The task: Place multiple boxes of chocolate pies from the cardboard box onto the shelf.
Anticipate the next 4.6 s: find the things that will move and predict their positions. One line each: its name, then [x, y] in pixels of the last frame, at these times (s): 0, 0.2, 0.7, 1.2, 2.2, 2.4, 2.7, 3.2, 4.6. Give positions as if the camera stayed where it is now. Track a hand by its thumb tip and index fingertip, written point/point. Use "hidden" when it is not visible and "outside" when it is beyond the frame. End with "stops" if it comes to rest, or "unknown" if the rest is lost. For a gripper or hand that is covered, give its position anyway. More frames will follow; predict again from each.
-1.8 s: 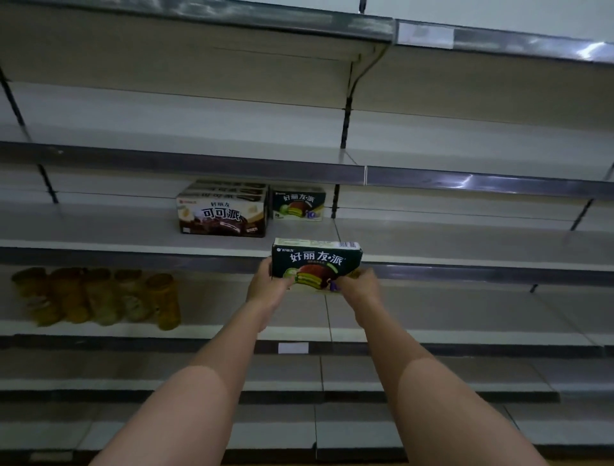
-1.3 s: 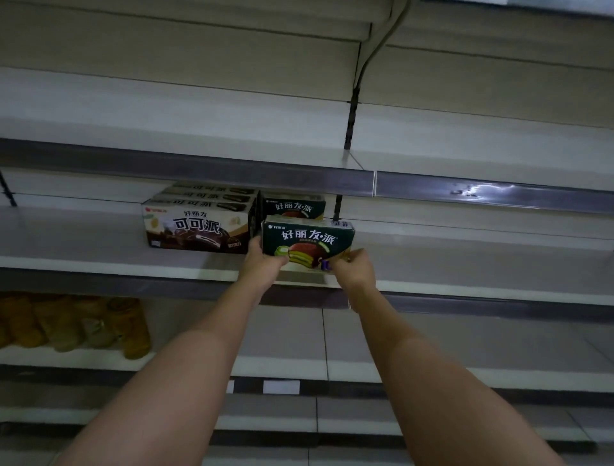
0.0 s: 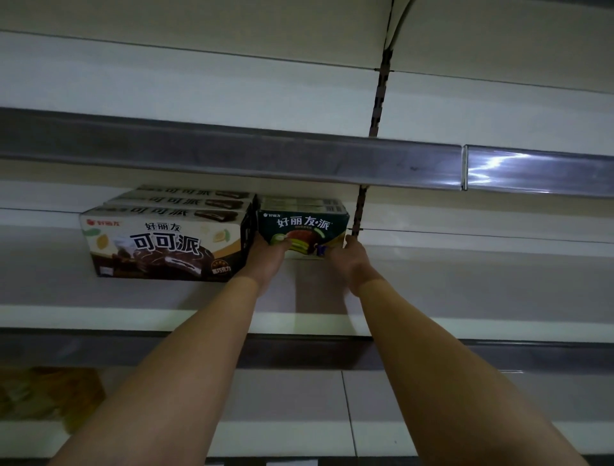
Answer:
left hand: [290, 240]/[272, 226] [284, 237]/[269, 232] [279, 252]/[274, 261] [320, 303]/[334, 333] unknown
right hand: [327, 248]/[336, 242] [327, 247]/[347, 239] [354, 285]/[365, 264] [435, 361]/[437, 338] unknown

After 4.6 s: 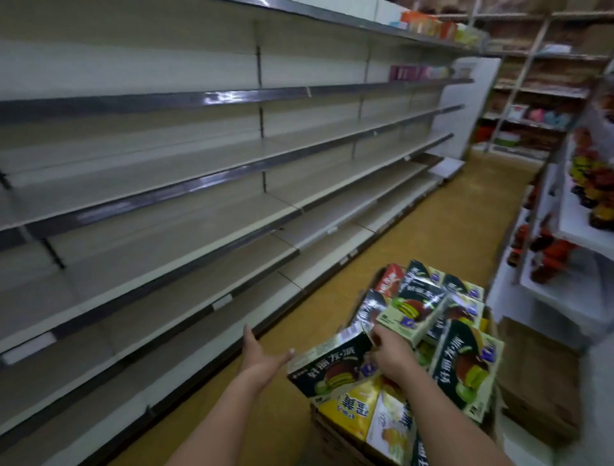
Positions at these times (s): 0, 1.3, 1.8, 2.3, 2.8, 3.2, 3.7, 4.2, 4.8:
green chocolate pie box: [333, 363] outside outside outside outside stops
left hand: [295, 352]/[247, 322] outside outside outside outside outside outside outside [57, 269]/[71, 257]
right hand: [364, 356]/[367, 343] [4, 253]/[10, 248] outside outside outside outside outside [12, 211]/[15, 196] [101, 267]/[114, 255]

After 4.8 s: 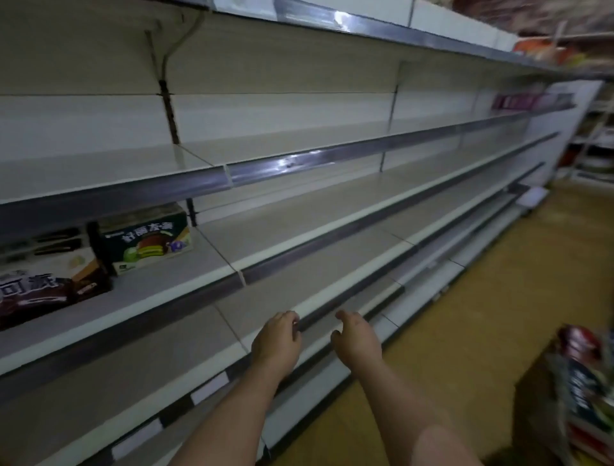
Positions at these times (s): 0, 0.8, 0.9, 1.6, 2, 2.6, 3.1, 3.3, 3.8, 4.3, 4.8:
green chocolate pie box: hidden outside outside outside outside outside outside outside outside [474, 404] [314, 350]
left hand: [295, 325]/[298, 310] outside outside outside outside outside outside outside outside/[603, 435] [431, 401]/[402, 384] [277, 357]/[244, 348]
right hand: [336, 326]/[337, 311] outside outside outside outside outside outside outside outside [508, 381]/[507, 369] [349, 326]/[348, 319]

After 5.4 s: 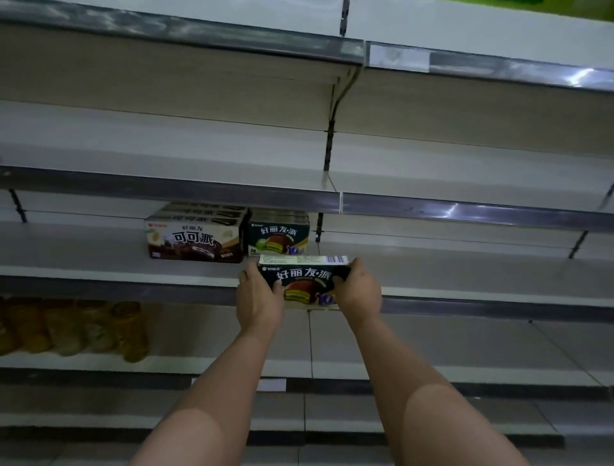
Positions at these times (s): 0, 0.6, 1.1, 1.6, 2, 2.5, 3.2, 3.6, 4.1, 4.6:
green chocolate pie box: [303, 282] [282, 255] [277, 247] stops
left hand: [276, 279]/[257, 263] [263, 255]/[241, 229] [262, 250]/[242, 230] [263, 255]/[245, 233] [259, 255]/[245, 234] [274, 259]/[271, 249] [339, 324]/[346, 311] [423, 430]/[436, 415] outside unknown
right hand: [342, 276]/[348, 272] [306, 253]/[312, 247] [297, 246]/[304, 241] [290, 249]/[303, 236] [291, 254]/[301, 245] [310, 266]/[315, 251] [375, 331]/[378, 318] [471, 465]/[476, 452] outside unknown

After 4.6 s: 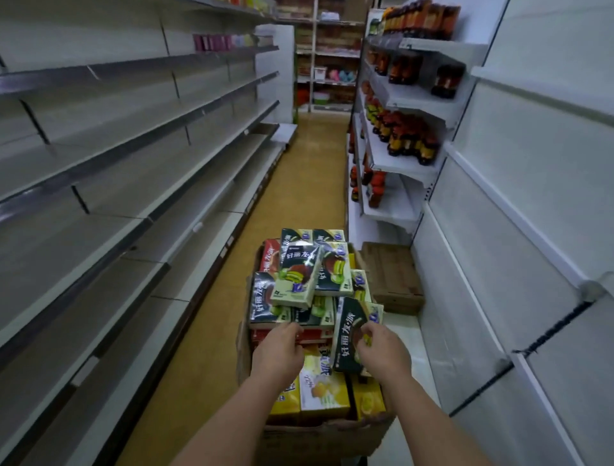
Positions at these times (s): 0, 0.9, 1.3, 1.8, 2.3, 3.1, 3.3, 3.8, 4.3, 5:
green chocolate pie box: [354, 334] [356, 338] [360, 345] [339, 322] [243, 322] outside outside outside hidden hidden
left hand: [298, 337]/[303, 322] [350, 314]/[333, 299] [350, 329]/[348, 312] [326, 322]/[317, 301] [225, 335]/[195, 327] outside unknown
right hand: [362, 336]/[359, 329] [364, 317]/[364, 293] [365, 320]/[361, 302] [353, 309]/[353, 299] [271, 304]/[280, 290] outside outside outside outside outside

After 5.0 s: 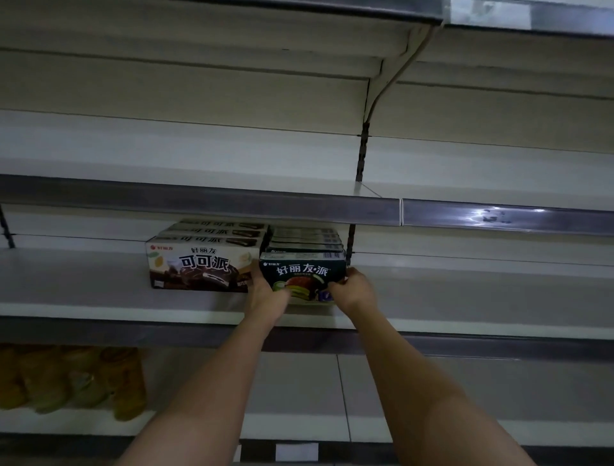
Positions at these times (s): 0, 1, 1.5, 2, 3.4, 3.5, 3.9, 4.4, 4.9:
left hand: [290, 287]/[254, 257] [285, 290]/[265, 277] [291, 295]/[269, 271] [333, 335]/[328, 316] unknown
right hand: [331, 283]/[338, 275] [330, 281]/[341, 273] [345, 298]/[361, 281] [390, 337]/[393, 319] unknown

